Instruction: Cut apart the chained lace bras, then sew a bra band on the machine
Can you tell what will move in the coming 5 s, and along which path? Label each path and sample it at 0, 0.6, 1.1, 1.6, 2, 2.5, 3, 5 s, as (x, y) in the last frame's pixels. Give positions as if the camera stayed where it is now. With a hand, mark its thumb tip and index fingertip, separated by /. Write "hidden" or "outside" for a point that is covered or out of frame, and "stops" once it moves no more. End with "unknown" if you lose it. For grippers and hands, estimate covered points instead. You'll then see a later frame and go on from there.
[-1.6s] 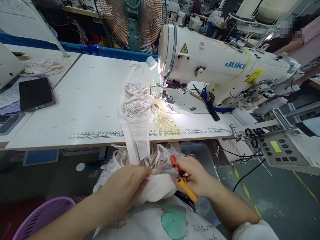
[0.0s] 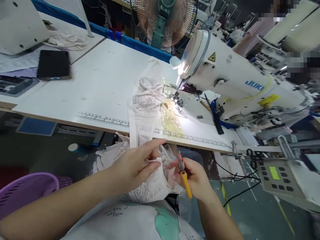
scissors with red and yellow handles: (183, 173) (192, 154) (174, 167) (172, 168) (181, 176) (175, 207) (199, 166) (156, 169)
pale pink lace bra: (153, 183) (155, 182) (147, 179) (144, 179) (142, 181) (134, 186) (136, 176) (131, 177)
left hand: (154, 161)/(164, 141) (172, 162)/(168, 166) (164, 155)/(157, 162) (160, 155)/(149, 159) (161, 155)/(155, 160) unknown
right hand: (169, 177)/(174, 174) (172, 159)/(177, 153) (177, 186)/(173, 177) (165, 182)/(174, 178) (166, 182)/(166, 172) (166, 214)/(174, 213) (191, 168)/(196, 172) (156, 182)/(166, 178)

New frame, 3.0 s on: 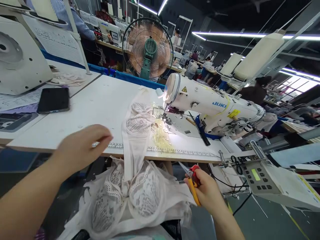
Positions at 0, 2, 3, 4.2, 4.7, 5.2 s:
scissors with red and yellow handles: (191, 179) (152, 184) (144, 160) (145, 160) (161, 195) (154, 191)
pale pink lace bra: (133, 199) (128, 199) (143, 197) (146, 195) (135, 200) (132, 202)
right hand: (185, 181)/(190, 185) (153, 197)/(161, 191) (149, 173)/(155, 168) (149, 171)/(156, 165) (156, 213)/(168, 201) (145, 208)/(161, 200)

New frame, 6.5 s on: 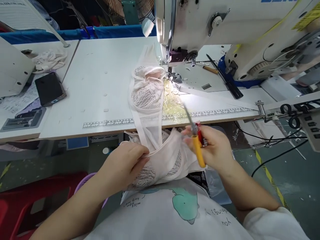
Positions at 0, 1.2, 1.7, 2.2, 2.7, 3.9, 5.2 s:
scissors with red and yellow handles: (195, 137) (184, 165) (196, 127) (194, 144) (185, 125) (188, 150) (169, 145)
pale pink lace bra: (160, 165) (146, 171) (170, 169) (160, 172) (159, 169) (150, 169) (140, 175)
left hand: (146, 156)/(146, 159) (134, 149)/(137, 130) (166, 143)/(172, 118) (167, 143)/(173, 151) (164, 140)/(167, 149) (155, 147)/(160, 154) (148, 139)/(141, 151)
right hand: (186, 142)/(188, 143) (172, 169)/(176, 166) (174, 144)/(177, 136) (173, 145)/(177, 140) (176, 144)/(174, 137) (195, 163)/(195, 163) (172, 163)/(168, 155)

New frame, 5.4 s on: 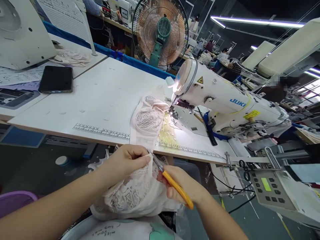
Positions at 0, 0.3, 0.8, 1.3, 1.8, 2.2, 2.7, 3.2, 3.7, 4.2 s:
pale pink lace bra: (135, 195) (134, 195) (134, 195) (134, 195) (137, 194) (139, 196) (140, 194) (141, 195) (144, 193) (147, 191)
left hand: (152, 159)/(142, 168) (152, 159)/(141, 168) (152, 159)/(139, 166) (152, 159)/(138, 167) (145, 160)/(146, 167) (144, 159)/(144, 169) (143, 159)/(143, 169) (146, 160)/(147, 169) (149, 164)/(149, 173) (152, 165)/(145, 177)
right hand: (167, 196)/(161, 185) (162, 194)/(163, 186) (165, 194)/(165, 188) (157, 181)/(170, 184) (156, 192)/(168, 175) (156, 189)/(168, 172) (159, 192)/(175, 177) (160, 188)/(175, 180) (163, 200)/(180, 184) (164, 197)/(182, 187)

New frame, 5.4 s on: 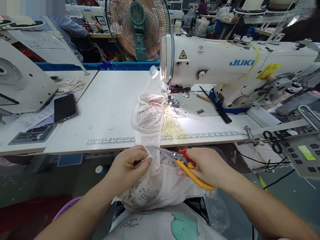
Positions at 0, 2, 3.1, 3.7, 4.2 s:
scissors with red and yellow handles: (181, 161) (209, 183) (150, 187) (164, 187) (162, 201)
pale pink lace bra: (154, 185) (143, 202) (129, 185) (128, 191) (130, 191)
left hand: (149, 159)/(145, 172) (109, 156)/(112, 156) (118, 170)/(120, 172) (110, 178)/(114, 177) (114, 176)/(117, 178)
right hand: (176, 173)/(193, 168) (197, 191)/(203, 191) (152, 180)/(151, 181) (154, 186)/(155, 189) (161, 191)/(157, 192)

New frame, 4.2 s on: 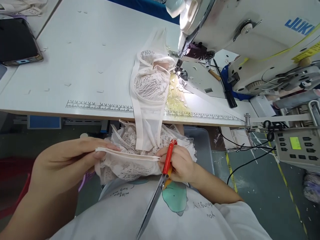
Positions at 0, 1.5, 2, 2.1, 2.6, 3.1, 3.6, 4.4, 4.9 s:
scissors with red and yellow handles: (165, 175) (174, 159) (169, 162) (169, 162) (172, 156) (167, 166) (173, 177) (170, 158) (172, 168)
pale pink lace bra: (130, 165) (137, 169) (137, 173) (136, 172) (145, 170) (139, 174) (135, 185) (141, 160) (139, 164)
left hand: (110, 149)/(114, 151) (115, 154)/(121, 153) (117, 159)/(118, 155) (117, 162)/(121, 151) (124, 162)/(131, 163) (131, 181)/(117, 179) (109, 197)/(88, 210) (125, 151)/(129, 149) (129, 144)/(128, 149)
right hand: (162, 165)/(160, 166) (157, 166)/(162, 161) (160, 167)/(160, 165) (160, 168)/(160, 164) (160, 166)/(170, 161) (160, 173)/(169, 166) (165, 189)/(169, 182) (158, 157)/(165, 158) (164, 165)/(164, 164)

